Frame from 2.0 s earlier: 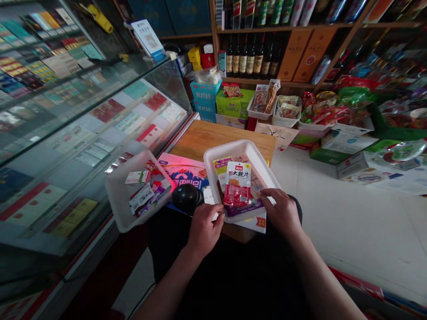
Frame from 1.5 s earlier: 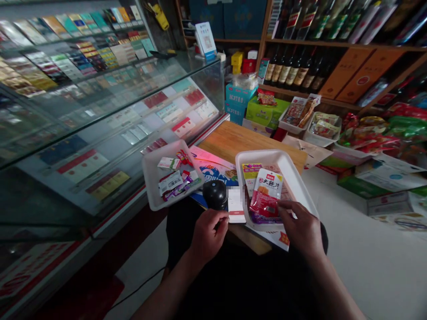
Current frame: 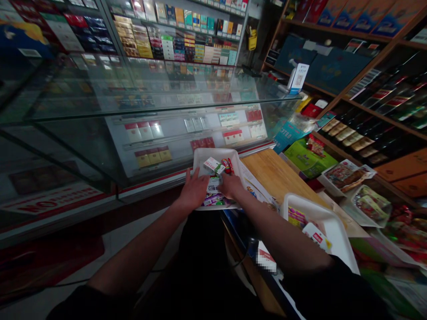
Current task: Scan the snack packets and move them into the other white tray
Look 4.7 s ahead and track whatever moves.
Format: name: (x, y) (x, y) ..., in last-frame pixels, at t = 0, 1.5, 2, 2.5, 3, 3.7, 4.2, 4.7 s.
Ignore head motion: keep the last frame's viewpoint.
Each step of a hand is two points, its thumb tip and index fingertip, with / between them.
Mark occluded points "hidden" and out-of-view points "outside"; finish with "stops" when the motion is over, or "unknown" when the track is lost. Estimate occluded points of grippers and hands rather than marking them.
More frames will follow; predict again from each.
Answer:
silver snack packet: (213, 186) (253, 192) (282, 203) (287, 205) (339, 226) (397, 311) outside outside
left hand: (205, 188)/(211, 178) (233, 186)/(232, 176) (258, 194)/(259, 182) (259, 196)/(262, 185) (292, 207)/(297, 196) (320, 265)/(326, 260) (325, 280)/(333, 268) outside
right hand: (220, 186)/(222, 178) (265, 187)/(264, 186) (292, 200)/(290, 199) (294, 206)/(293, 205) (329, 217)/(326, 216) (368, 292)/(360, 286) (375, 316)/(362, 304) (359, 313)/(350, 300)

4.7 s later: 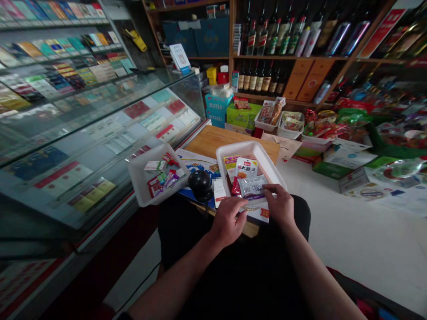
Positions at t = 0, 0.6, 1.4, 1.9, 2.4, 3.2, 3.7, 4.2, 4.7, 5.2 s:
small green candy pack: hidden hidden hidden hidden (162, 182) (175, 164) (186, 164) stops
left hand: (245, 213)/(250, 204) (220, 215)/(223, 210) (152, 192)/(155, 192) (166, 188)/(170, 191) (166, 188)/(167, 188) (163, 171)/(165, 164) (173, 164)/(174, 162) (178, 167)/(178, 164) (175, 165)/(178, 161) (180, 167)/(177, 161)
right hand: (266, 190)/(265, 188) (260, 193)/(260, 191) (167, 180)/(166, 179) (175, 183)/(177, 176) (170, 185)/(173, 183) (187, 160)/(185, 160) (198, 162)/(199, 160) (199, 165)/(198, 158) (197, 165)/(195, 158) (201, 162)/(198, 159)

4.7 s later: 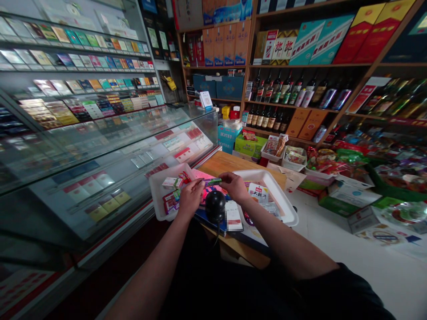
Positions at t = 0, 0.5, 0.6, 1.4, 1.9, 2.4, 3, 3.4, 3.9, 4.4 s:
small green candy pack: (213, 182) (211, 182) (211, 183) (210, 185) (208, 187) (209, 187) (219, 183) (244, 195) (251, 212) (250, 213)
left hand: (204, 182)/(204, 179) (205, 185)/(202, 179) (204, 185)/(201, 182) (202, 187)/(202, 186) (199, 188)/(202, 189) (201, 189)/(202, 188) (215, 188)/(212, 182) (238, 202)/(237, 194) (249, 204)/(249, 201) (249, 224)/(249, 221)
right hand: (220, 184)/(218, 179) (223, 182)/(220, 180) (222, 183)/(219, 180) (221, 188)/(217, 182) (219, 187)/(215, 184) (218, 188)/(216, 185) (231, 185)/(228, 180) (258, 203)/(254, 196) (255, 234)/(254, 221) (258, 241)/(252, 228)

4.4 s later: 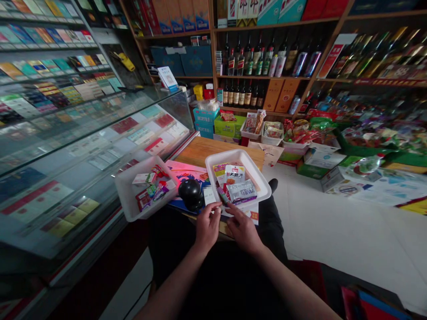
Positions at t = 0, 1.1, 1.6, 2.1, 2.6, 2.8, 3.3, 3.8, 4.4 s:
left hand: (219, 209)/(221, 205) (216, 228)/(217, 234) unknown

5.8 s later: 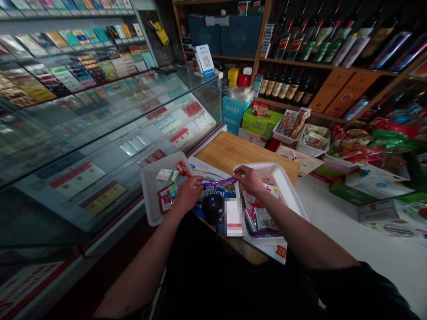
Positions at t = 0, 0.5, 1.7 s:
long purple candy stick: (219, 183) (225, 181) (273, 221)
left hand: (203, 185)/(204, 179) (208, 182)/(208, 175) (243, 207)/(247, 205)
right hand: (237, 176)/(235, 174) (243, 176)/(242, 174) (286, 200)/(283, 198)

